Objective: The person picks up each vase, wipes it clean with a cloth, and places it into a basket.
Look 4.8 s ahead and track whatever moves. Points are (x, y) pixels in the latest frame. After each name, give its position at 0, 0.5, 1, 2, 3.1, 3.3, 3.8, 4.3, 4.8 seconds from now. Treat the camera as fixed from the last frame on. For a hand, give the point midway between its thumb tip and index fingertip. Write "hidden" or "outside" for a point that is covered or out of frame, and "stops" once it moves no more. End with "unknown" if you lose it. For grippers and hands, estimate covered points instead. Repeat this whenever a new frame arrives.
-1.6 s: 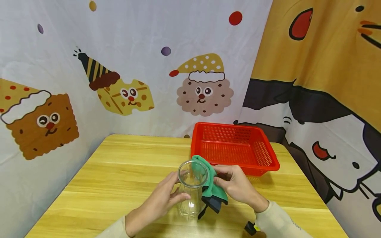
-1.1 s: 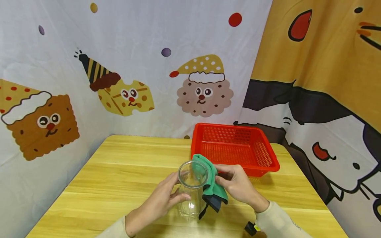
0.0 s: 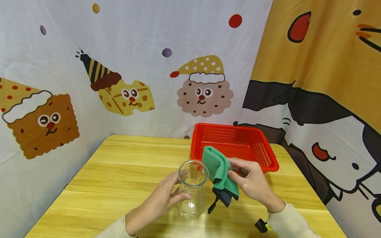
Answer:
green cloth with black edging: (221, 176) (228, 179) (231, 188) (227, 192) (231, 194) stops
right hand: (225, 167) (230, 172) (230, 181) (224, 186) (231, 177) (240, 167) (257, 151) stops

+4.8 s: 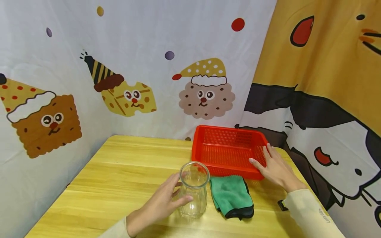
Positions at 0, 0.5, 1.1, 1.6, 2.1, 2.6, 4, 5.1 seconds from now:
clear glass vase: (193, 191) (194, 191) (195, 189) (194, 170) (198, 152) (205, 138) (221, 132) (228, 149)
left hand: (193, 186) (195, 188) (197, 187) (195, 174) (198, 156) (204, 142) (228, 135) (231, 150)

